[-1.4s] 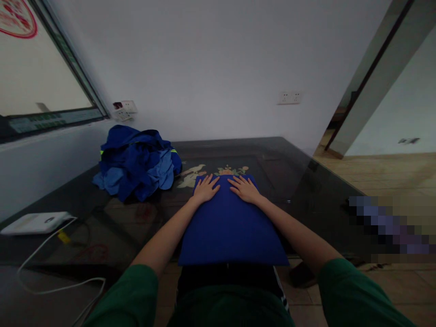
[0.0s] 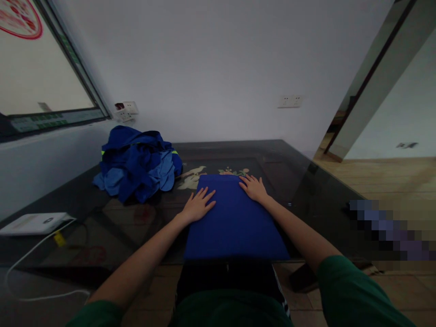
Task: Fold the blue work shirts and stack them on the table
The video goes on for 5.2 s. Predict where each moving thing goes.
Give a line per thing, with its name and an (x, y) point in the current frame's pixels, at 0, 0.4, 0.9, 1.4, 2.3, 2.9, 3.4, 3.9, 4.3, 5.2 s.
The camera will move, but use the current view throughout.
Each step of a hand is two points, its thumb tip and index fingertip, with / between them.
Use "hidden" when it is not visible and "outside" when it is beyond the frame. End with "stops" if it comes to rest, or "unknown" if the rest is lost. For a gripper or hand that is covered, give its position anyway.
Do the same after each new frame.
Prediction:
folded blue work shirt: (232, 215) (232, 215) (232, 215) (234, 211) (257, 195) (262, 193) (289, 175) (312, 170) stops
left hand: (215, 202)/(215, 192) (237, 240)/(244, 221) (233, 244)/(235, 216) (220, 254)/(227, 223) (242, 249)/(247, 225) (238, 244)/(246, 224) (237, 242)/(243, 223) (236, 241)/(242, 224) (236, 241)/(243, 225) (201, 195)/(207, 185)
right hand: (240, 183)/(240, 177) (240, 183)/(240, 177) (236, 236)/(231, 212) (240, 252)/(235, 227) (271, 223)/(264, 206) (253, 210)/(253, 198) (281, 188)/(281, 180) (305, 182)/(304, 176) (293, 187)/(295, 180) (281, 195)/(279, 184)

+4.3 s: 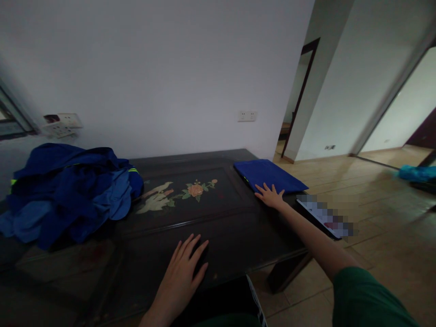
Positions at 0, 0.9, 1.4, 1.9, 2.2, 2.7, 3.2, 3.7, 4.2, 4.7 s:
dark blue work shirt with reflective stripes: (67, 189) (67, 189) (66, 186) (92, 188) (169, 231) (207, 240) (210, 239) (204, 241) (204, 244) (200, 246)
left hand: (203, 263)/(209, 242) (158, 218)/(166, 206) (61, 194)/(59, 191) (130, 175)/(135, 168) (227, 260)/(235, 228) (167, 208)/(170, 196) (147, 195)/(150, 197) (133, 199)/(132, 204) (145, 221)/(141, 219) (130, 215)/(127, 220)
right hand: (255, 192)/(256, 185) (245, 202)/(243, 191) (230, 221)/(227, 211) (230, 221)/(227, 211) (233, 213)/(228, 208) (233, 206)/(231, 206) (231, 193)/(230, 184) (235, 186)/(234, 182) (219, 197)/(219, 200) (176, 194)/(178, 196)

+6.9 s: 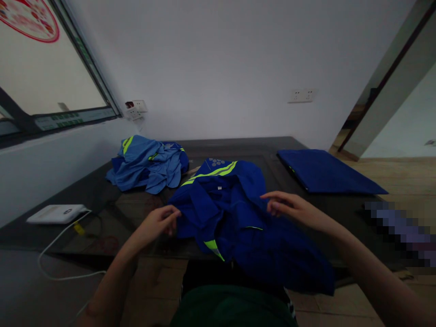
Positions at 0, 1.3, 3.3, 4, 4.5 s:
dark blue work shirt with reflective stripes: (242, 227) (238, 223) (241, 183) (231, 235) (228, 234)
left hand: (183, 213)/(180, 216) (179, 174)/(178, 174) (178, 22)/(172, 29) (216, 171)/(221, 170) (218, 182)/(219, 182)
right hand: (270, 206)/(260, 201) (255, 157)/(255, 159) outside (252, 170)/(243, 165) (246, 174)/(241, 174)

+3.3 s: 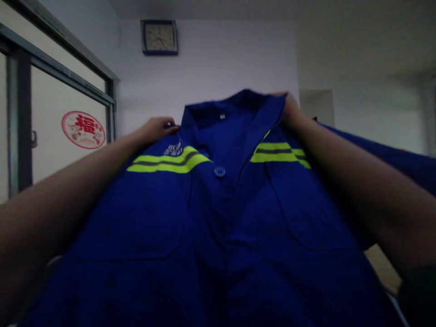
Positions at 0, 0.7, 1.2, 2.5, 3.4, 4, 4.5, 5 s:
dark blue work shirt with reflective stripes: (225, 232) (222, 302) (218, 300) (221, 290) (221, 292) (216, 281) (216, 275) (218, 277)
left hand: (179, 129)/(174, 130) (203, 220)/(208, 219) (206, 232)/(207, 232) (212, 225)/(213, 216) (184, 240)/(181, 230) (176, 227)/(176, 223) (170, 216)/(172, 213) unknown
right hand: (257, 113)/(257, 117) (237, 216)/(228, 212) (232, 221)/(227, 222) (219, 217)/(217, 219) (244, 234)/(246, 223) (238, 221)/(239, 213) (250, 209)/(250, 204) (250, 208)/(252, 204)

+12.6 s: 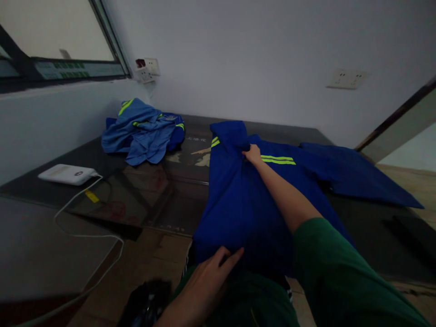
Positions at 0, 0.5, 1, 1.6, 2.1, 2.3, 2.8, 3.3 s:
left hand: (216, 280)/(244, 252) (230, 304)/(242, 294) (201, 257)/(199, 250) (203, 278)/(204, 265) (196, 271)/(194, 260) (197, 269)/(194, 262) (191, 268)/(193, 266) unknown
right hand: (244, 154)/(243, 150) (245, 156)/(246, 149) (214, 164)/(207, 164) (211, 157)/(210, 157) (235, 153)/(238, 153) (236, 164)/(237, 160) (236, 164)/(233, 163) (232, 167)/(231, 163)

